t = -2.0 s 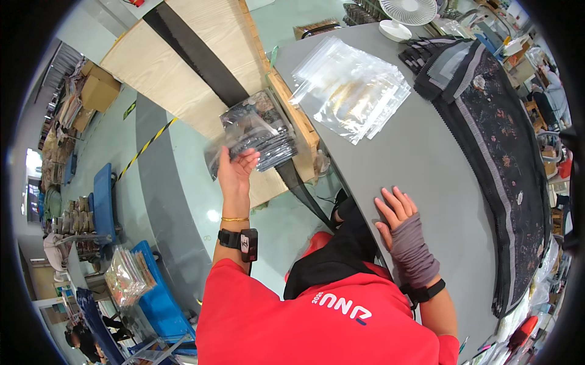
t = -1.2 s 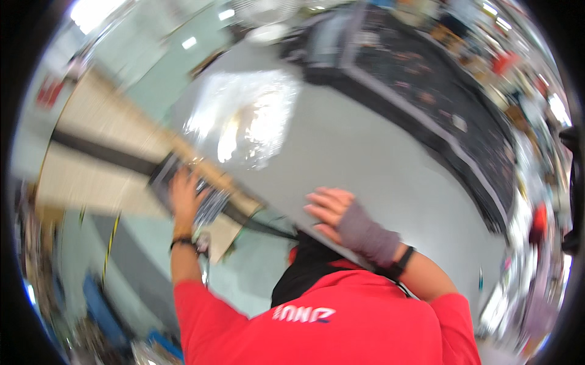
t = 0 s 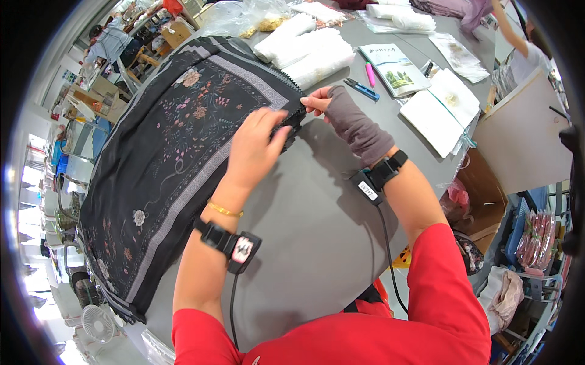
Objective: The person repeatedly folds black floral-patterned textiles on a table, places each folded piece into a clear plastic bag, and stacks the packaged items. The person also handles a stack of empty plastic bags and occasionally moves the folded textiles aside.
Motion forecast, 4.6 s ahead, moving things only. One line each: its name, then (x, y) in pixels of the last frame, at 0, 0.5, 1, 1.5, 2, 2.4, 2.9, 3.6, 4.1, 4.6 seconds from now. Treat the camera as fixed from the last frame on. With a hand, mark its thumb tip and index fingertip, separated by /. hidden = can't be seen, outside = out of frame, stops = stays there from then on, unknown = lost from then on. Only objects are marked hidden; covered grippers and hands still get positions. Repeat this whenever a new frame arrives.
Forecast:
black floral scarf: (160, 160) (150, 160) (159, 163) (161, 162) (166, 148) (168, 151) (163, 150) (152, 153) (155, 151) (149, 154)
left hand: (286, 129)/(283, 117) (261, 71)/(262, 76) (290, 119)/(286, 119) (298, 116)/(294, 126) (128, 288)/(128, 283) (134, 312)/(136, 297) (124, 271)/(119, 269) (136, 256)/(131, 255) (135, 249)/(129, 245) (145, 258)/(140, 259)
right hand: (299, 101)/(303, 107) (299, 95)/(305, 87) (308, 104)/(311, 98) (313, 67)/(300, 66) (391, 36)/(387, 29) (369, 13)/(365, 8) (218, 57)/(210, 55) (137, 249)/(130, 250) (142, 240)/(136, 241) (129, 247)/(123, 250)

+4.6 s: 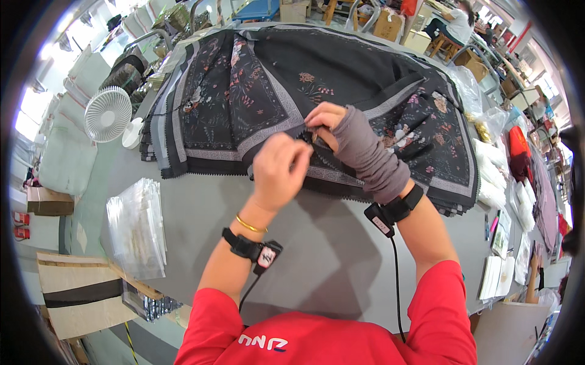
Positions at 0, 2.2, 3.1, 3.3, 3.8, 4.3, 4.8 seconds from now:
black floral scarf: (324, 78) (58, 164) (311, 243) (316, 247) (308, 275) (312, 263) (312, 237)
right hand: (315, 129)/(311, 124) outside (366, 330)/(362, 324) (387, 331)/(381, 331) (412, 282)/(412, 276) (390, 319)/(395, 305) (405, 208)/(411, 212)

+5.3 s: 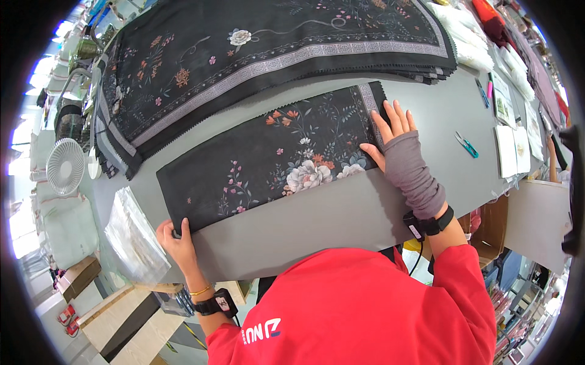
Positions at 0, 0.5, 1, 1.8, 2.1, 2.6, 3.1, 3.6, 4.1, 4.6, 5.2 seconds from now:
black floral scarf: (274, 160) (311, 135) (312, 139) (267, 165) (299, 157) (322, 147) (319, 142) (334, 164) (325, 166) (311, 198) (280, 183)
clear plastic bag: (134, 237) (134, 237) (134, 237) (134, 237) (132, 236) (159, 238) (198, 239) (257, 238) (234, 167) (258, 175) (242, 173)
left hand: (183, 215)/(168, 214) (275, 184)/(280, 158) (289, 198)/(292, 164) (245, 169)/(238, 157) (159, 221)/(153, 220) (146, 218)/(141, 210) (240, 206)/(240, 197) (231, 247)/(236, 241) (295, 190)/(273, 166) (301, 198)/(294, 170) (298, 201)/(302, 167)
right hand: (357, 146)/(364, 114) (305, 149)/(307, 155) (388, 136)/(405, 125) (279, 174)/(266, 143) (309, 184)/(292, 145) (270, 191)/(279, 175) (264, 198)/(277, 186) (318, 239)/(298, 229) (303, 203)/(281, 156) (314, 200)/(301, 178) (319, 220)/(291, 187)

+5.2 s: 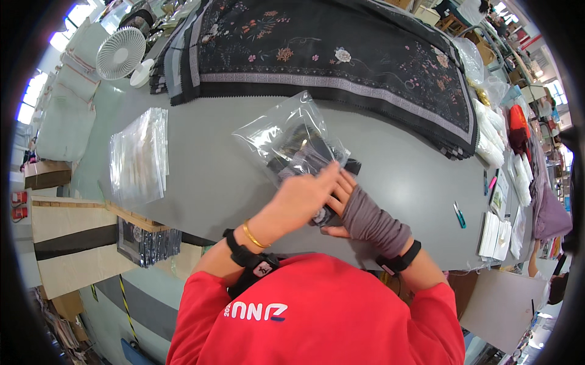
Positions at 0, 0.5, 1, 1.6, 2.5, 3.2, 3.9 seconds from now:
black floral scarf: (311, 173) (308, 167) (291, 143) (287, 154) (287, 155) (291, 153) (202, 219)
clear plastic bag: (292, 146) (299, 150) (282, 142) (283, 154) (285, 155) (281, 154) (163, 239)
left hand: (320, 193)/(338, 167) (324, 235)/(326, 203) (324, 223)/(311, 186) (306, 241)/(311, 213) (305, 182)/(314, 148) (286, 221)/(283, 214) (206, 259)/(210, 227)
right hand: (323, 221)/(316, 181) (333, 196)/(322, 162) (310, 165)/(301, 140) (297, 176)/(288, 160) (338, 194)/(333, 170) (303, 217)/(301, 211) (244, 215)/(209, 205)

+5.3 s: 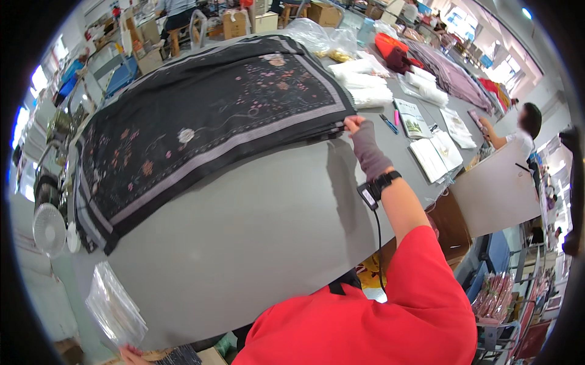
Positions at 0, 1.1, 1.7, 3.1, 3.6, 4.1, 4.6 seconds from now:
black floral scarf: (201, 109) (237, 97) (232, 98) (232, 100) (233, 100) (231, 99) (187, 112)
left hand: (120, 344)/(126, 341) (337, 76)/(335, 76) (326, 115)/(323, 116) (330, 121)/(328, 120) (331, 118)/(328, 118) (343, 109)/(340, 108) (147, 169)/(150, 161)
right hand: (343, 121)/(342, 122) (337, 117)/(338, 121) (347, 111)/(348, 120) (346, 125)/(346, 123) (347, 124)/(344, 115) (342, 115)/(337, 97) (397, 88)/(391, 81)

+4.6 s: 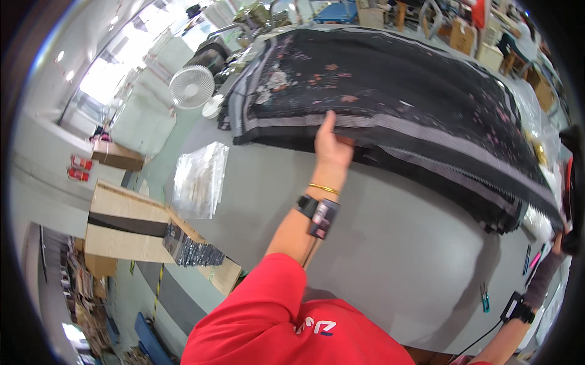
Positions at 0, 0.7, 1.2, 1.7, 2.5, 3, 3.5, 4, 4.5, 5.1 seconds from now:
black floral scarf: (398, 91) (360, 86) (344, 81) (357, 73) (427, 105) (306, 151) (158, 153) (342, 245) (352, 260) (347, 254)
left hand: (329, 111)/(337, 106) (220, 112)/(220, 114) (219, 70)/(221, 74) (369, 102)/(356, 93) (105, 57)/(98, 45) (133, 45)/(129, 26) unknown
right hand: (560, 230)/(561, 218) (562, 235)/(562, 229) (535, 147)/(533, 138) (368, 39)/(364, 31) unknown

